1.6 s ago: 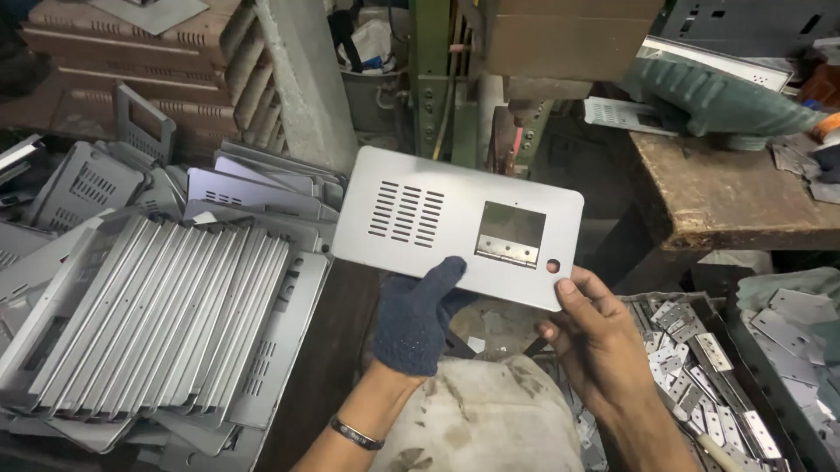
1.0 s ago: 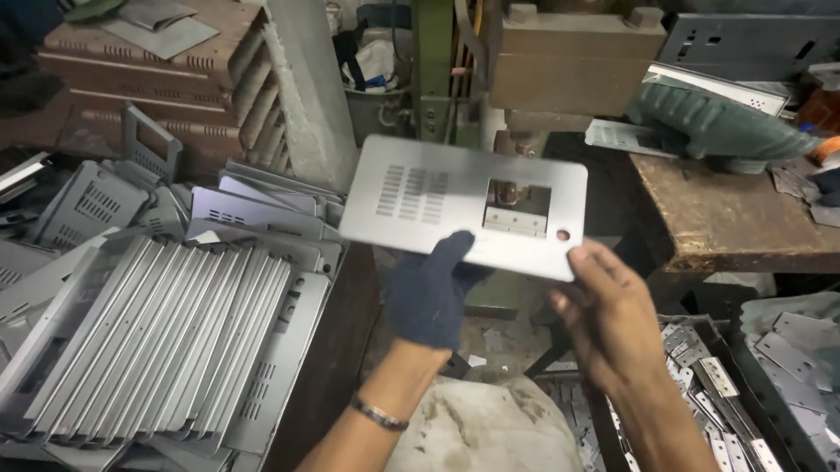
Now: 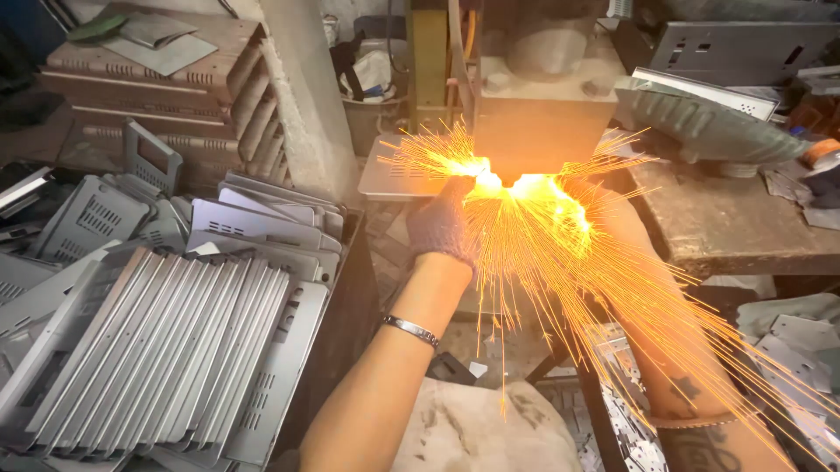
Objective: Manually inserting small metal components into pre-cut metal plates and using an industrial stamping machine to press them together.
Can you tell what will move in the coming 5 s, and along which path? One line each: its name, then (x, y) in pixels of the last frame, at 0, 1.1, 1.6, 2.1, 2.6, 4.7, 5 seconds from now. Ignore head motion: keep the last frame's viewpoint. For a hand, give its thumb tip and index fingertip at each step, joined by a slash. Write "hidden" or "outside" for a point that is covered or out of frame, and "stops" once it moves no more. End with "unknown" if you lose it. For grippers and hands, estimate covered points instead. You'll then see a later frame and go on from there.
vented metal plate with square cutout: (440, 170) (474, 170) (470, 169) (453, 166) (443, 163) (521, 352) (583, 302)
small metal hinge: hidden (525, 174) (527, 177) (494, 169) hidden (497, 383) (559, 338)
small square metal flap: hidden hidden hidden hidden hidden (747, 318) (601, 332)
left hand: (468, 175)/(468, 165) (435, 177)/(424, 166) (433, 174)/(427, 161) (407, 175)/(399, 159) (404, 171)/(394, 152) (470, 465)/(478, 432) (533, 367)/(542, 340)
right hand: (568, 173)/(550, 171) (580, 192)/(575, 195) (583, 191)/(576, 194) (551, 187)/(541, 186) (545, 183)/(541, 189) (775, 333)/(769, 326) (583, 374)/(590, 343)

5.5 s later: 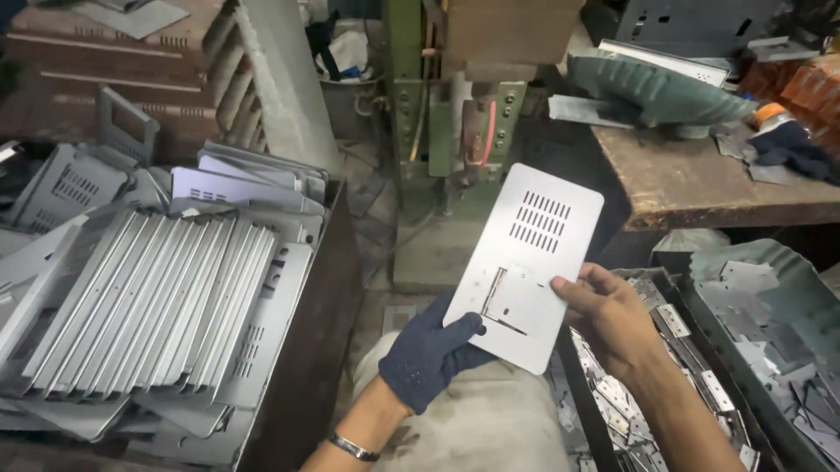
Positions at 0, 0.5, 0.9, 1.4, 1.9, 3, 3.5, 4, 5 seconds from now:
vented metal plate with square cutout: (525, 266) (499, 272) (496, 263) (493, 261) (495, 259) (542, 170) (497, 140) (494, 158) (496, 138)
small metal hinge: (493, 292) (466, 291) (460, 283) (457, 281) (459, 279) (519, 169) (474, 145) (471, 149) (473, 139)
small square metal flap: (517, 303) (491, 303) (484, 296) (479, 296) (482, 294) (543, 184) (502, 151) (502, 156) (500, 144)
left hand: (474, 319)/(485, 296) (459, 317)/(463, 299) (449, 307)/(451, 294) (444, 303)/(450, 291) (446, 301)/(449, 290) (508, 194)/(500, 195) (475, 159)/(472, 163) (474, 161)/(473, 159) (448, 138)/(453, 148)
right hand: (557, 283)/(557, 274) (525, 287)/(533, 277) (514, 284)/(526, 274) (512, 283)/(524, 275) (516, 283)/(530, 278) (576, 170)/(577, 165) (525, 129)/(523, 122) (524, 135)/(535, 127) (527, 121)/(535, 119)

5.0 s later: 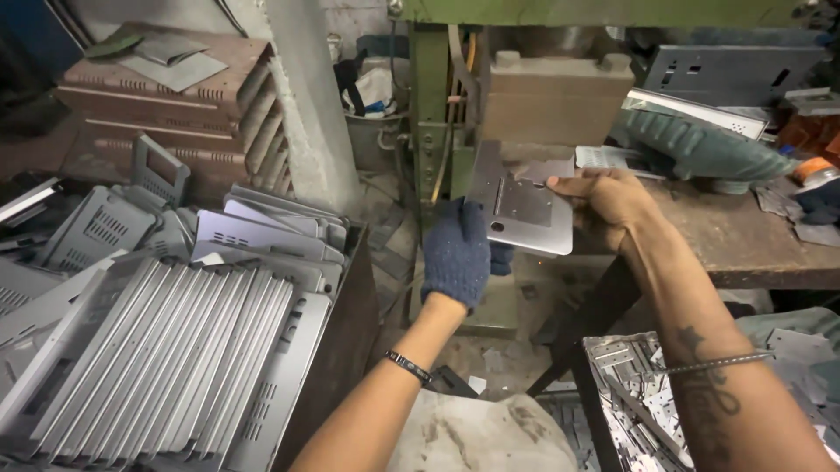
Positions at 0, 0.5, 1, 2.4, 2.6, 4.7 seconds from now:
vented metal plate with square cutout: (522, 197) (523, 207) (523, 191) (569, 265) (587, 325) hidden
small metal hinge: (499, 197) (500, 204) (501, 189) (523, 283) (549, 330) hidden
small square metal flap: (526, 203) (529, 207) (528, 194) (550, 301) (574, 347) hidden
left hand: (474, 198)/(478, 206) (472, 210)/(474, 212) (474, 199)/(472, 200) (486, 290)/(488, 264) (462, 319)/(458, 294) (392, 295)/(394, 263)
right hand: (553, 180)/(562, 178) (564, 187)/(563, 179) (556, 172)/(563, 170) (606, 282)/(592, 261) (623, 345)/(610, 325) (637, 439)/(639, 432)

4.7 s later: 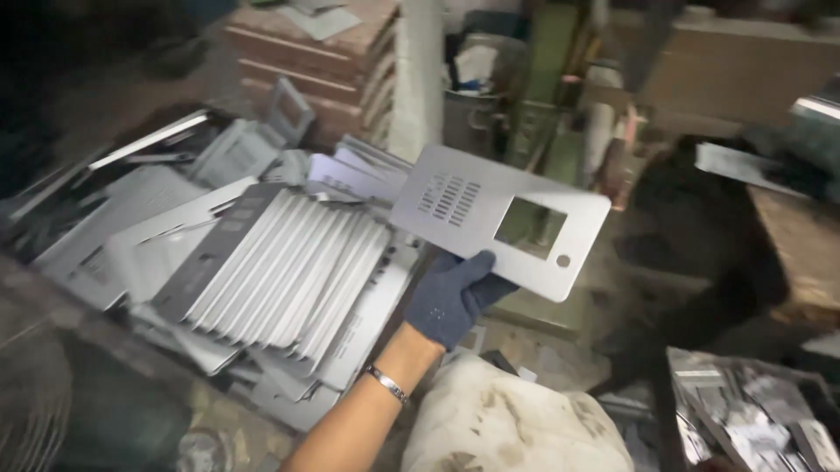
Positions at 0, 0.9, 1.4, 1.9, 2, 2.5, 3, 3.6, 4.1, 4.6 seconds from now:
vented metal plate with square cutout: (500, 222) (539, 251) (542, 252) (531, 254) (529, 254) (522, 251) (518, 250) (540, 249) (565, 230) (586, 162)
small metal hinge: hidden (581, 292) (569, 293) (556, 287) (552, 285) (544, 286) (541, 287) (573, 281) (609, 264) (638, 181)
left hand: (485, 258)/(489, 230) (527, 297)/(533, 274) (531, 296)/(540, 275) (514, 282)/(523, 261) (507, 278)/(519, 260) (501, 277)/(512, 262) (497, 278)/(508, 262) (522, 268)/(533, 248) (552, 260)/(558, 241) (580, 175)/(578, 169)
right hand: (697, 470)/(700, 463) (596, 307)/(599, 294) (596, 305)/(603, 289) (573, 321)/(574, 309) (570, 321)/(572, 310) (564, 317)/(566, 305) (563, 318)/(564, 305) (612, 307)/(616, 306) (654, 291)/(655, 290) (686, 197)/(685, 201)

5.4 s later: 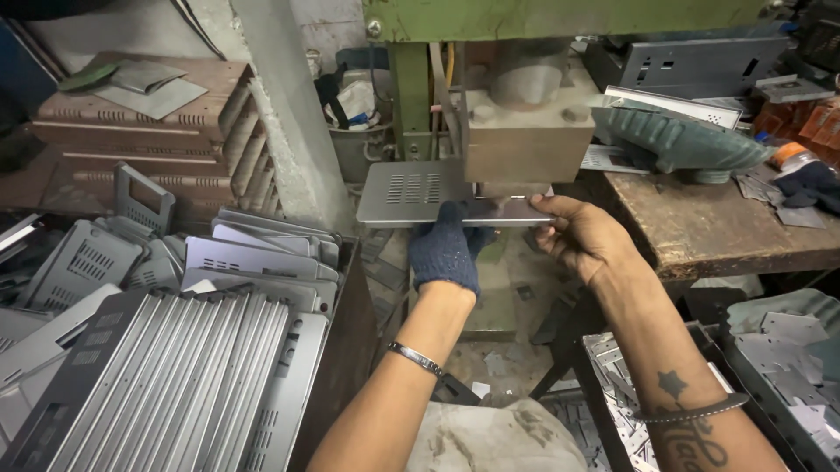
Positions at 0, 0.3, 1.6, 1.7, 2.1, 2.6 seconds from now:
vented metal plate with square cutout: (454, 195) (454, 194) (470, 195) (469, 195) (468, 173) (439, 191)
small metal hinge: hidden hidden (525, 198) (522, 198) (514, 188) (481, 197)
left hand: (456, 203)/(446, 194) (430, 205)/(422, 194) (431, 206)/(422, 192) (431, 205)/(422, 190) (428, 198)/(415, 181) (400, 205)/(391, 195)
right hand: (539, 198)/(540, 198) (543, 200)/(538, 201) (562, 200)/(557, 207) (563, 200)/(559, 205) (556, 203)/(554, 204) (526, 199)/(527, 206)

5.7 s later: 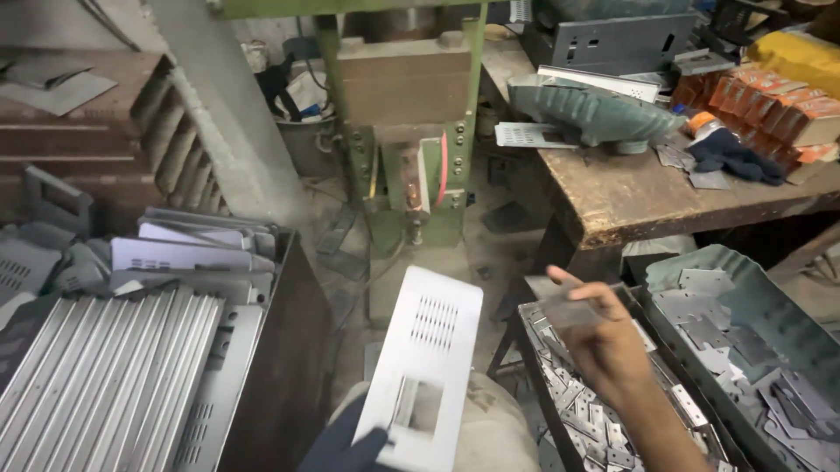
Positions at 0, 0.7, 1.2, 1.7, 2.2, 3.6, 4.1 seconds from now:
vented metal plate with square cutout: hidden (475, 296) (474, 298) (466, 302) (465, 303) stops
small metal hinge: hidden (456, 334) (456, 330) (448, 329) (443, 332) stops
small square metal flap: (567, 302) (485, 331) (485, 331) (474, 335) (468, 338) (461, 344) (462, 342)
right hand: (577, 314)/(581, 293) (515, 334)/(492, 329) (515, 332)/(492, 328) (505, 298)/(499, 289) (497, 311)/(500, 294) (484, 325)/(498, 302) (486, 324)/(499, 302)

